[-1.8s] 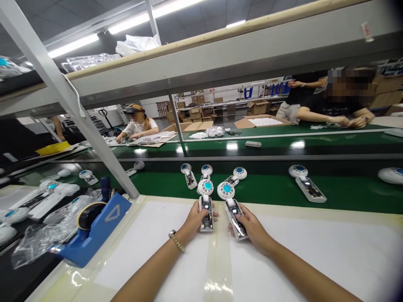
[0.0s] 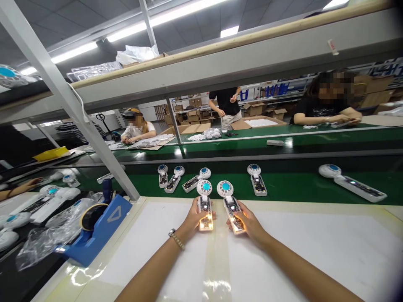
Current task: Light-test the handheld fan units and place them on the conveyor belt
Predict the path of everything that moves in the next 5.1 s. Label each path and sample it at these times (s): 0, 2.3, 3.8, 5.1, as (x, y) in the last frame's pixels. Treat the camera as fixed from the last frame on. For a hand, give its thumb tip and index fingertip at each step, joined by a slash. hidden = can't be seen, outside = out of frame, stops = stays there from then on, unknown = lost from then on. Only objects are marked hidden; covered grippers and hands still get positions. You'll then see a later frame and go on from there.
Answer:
white handheld fan with blue hub: (205, 206) (198, 214) (216, 215) (216, 218)
white handheld fan with blue hub: (174, 180) (157, 179) (142, 220) (142, 220)
left hand: (210, 211)/(205, 199) (151, 187)/(149, 188) (216, 219)/(213, 209) (217, 219)/(214, 211)

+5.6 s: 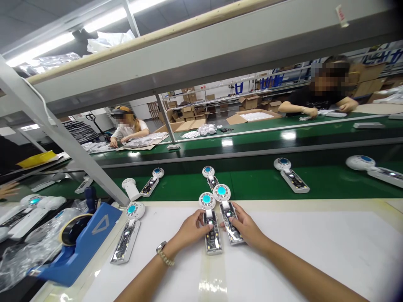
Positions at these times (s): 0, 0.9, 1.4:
left hand: (212, 225)/(208, 215) (213, 232)/(209, 216) (214, 233)/(210, 216)

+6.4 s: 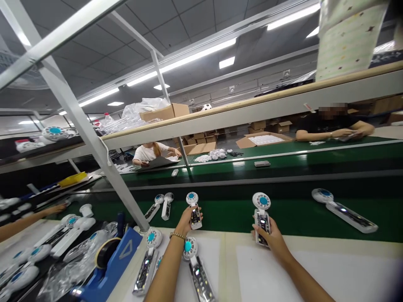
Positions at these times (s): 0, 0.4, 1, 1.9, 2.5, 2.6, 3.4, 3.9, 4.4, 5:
white handheld fan with blue hub: (195, 211) (207, 207) (212, 207) (215, 207) (215, 206) (216, 206) (217, 209) (217, 209) (218, 209) (208, 213)
white handheld fan with blue hub: (262, 220) (257, 225) (247, 215) (246, 214) (245, 214) (246, 215) (241, 218) (240, 219) (239, 219) (256, 230)
left hand: (198, 205)/(196, 206) (215, 206)/(215, 205) (219, 217)/(218, 211) (225, 221)/(224, 214) (226, 222)/(223, 213) (226, 222)/(223, 213) (227, 226)/(224, 214) (227, 228)/(224, 215) (226, 227)/(224, 214) (204, 204)/(214, 212)
right hand: (256, 224)/(260, 214) (257, 224)/(260, 215) (247, 215)/(250, 209) (244, 214)/(247, 208) (244, 215)/(247, 208) (244, 216)/(247, 208) (241, 221)/(244, 208) (241, 223)/(243, 208) (240, 223)/(243, 209) (256, 207)/(244, 214)

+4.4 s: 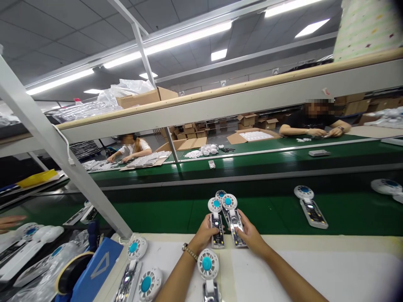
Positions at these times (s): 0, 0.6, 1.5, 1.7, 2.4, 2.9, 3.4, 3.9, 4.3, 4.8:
white handheld fan with blue hub: (217, 222) (204, 227) (161, 222) stops
white handheld fan with blue hub: (234, 221) (252, 233) (234, 209) stops
white handheld fan with blue hub: (222, 196) (222, 196) (200, 211) (202, 213) (197, 233) (197, 233) (202, 233) stops
white handheld fan with blue hub: (310, 207) (310, 207) (270, 205) (261, 205) (250, 223) stops
left hand: (220, 231)/(217, 216) (196, 206)/(206, 213) (205, 209)/(197, 206) (205, 211)/(199, 209) (204, 230)/(200, 222) (205, 231)/(200, 222) (208, 233)/(204, 221) (208, 235)/(204, 223) stops
right hand: (235, 226)/(237, 209) (251, 207)/(239, 215) (264, 208)/(279, 206) (259, 212)/(264, 208) (250, 222)/(250, 212) (249, 222)/(248, 212) (248, 223)/(249, 211) stops

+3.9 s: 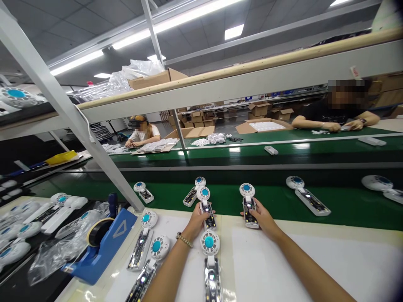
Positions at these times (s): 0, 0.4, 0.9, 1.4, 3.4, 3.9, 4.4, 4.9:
white handheld fan with blue hub: (149, 270) (149, 270) (149, 270) (149, 270) (149, 270) (149, 283) (158, 300) (204, 241)
white handheld fan with blue hub: (143, 241) (143, 241) (143, 241) (143, 241) (143, 241) (146, 242) (127, 289) (161, 250)
white handheld fan with blue hub: (207, 207) (207, 207) (207, 208) (206, 208) (121, 252) (117, 258) stops
white handheld fan with blue hub: (249, 206) (250, 205) (250, 205) (249, 206) (165, 222) stops
left hand: (211, 213)/(207, 203) (212, 215)/(208, 204) (213, 215)/(208, 204) (211, 212)/(208, 203) (109, 265)/(109, 258) (154, 244)/(147, 242) (138, 282)/(138, 281) (165, 249)/(163, 239)
right hand: (248, 207)/(251, 197) (248, 208)/(251, 196) (248, 208)/(251, 196) (249, 208)/(249, 198) (167, 237)/(167, 228) (146, 289)/(157, 284) outside/(154, 288) (197, 248)/(194, 237)

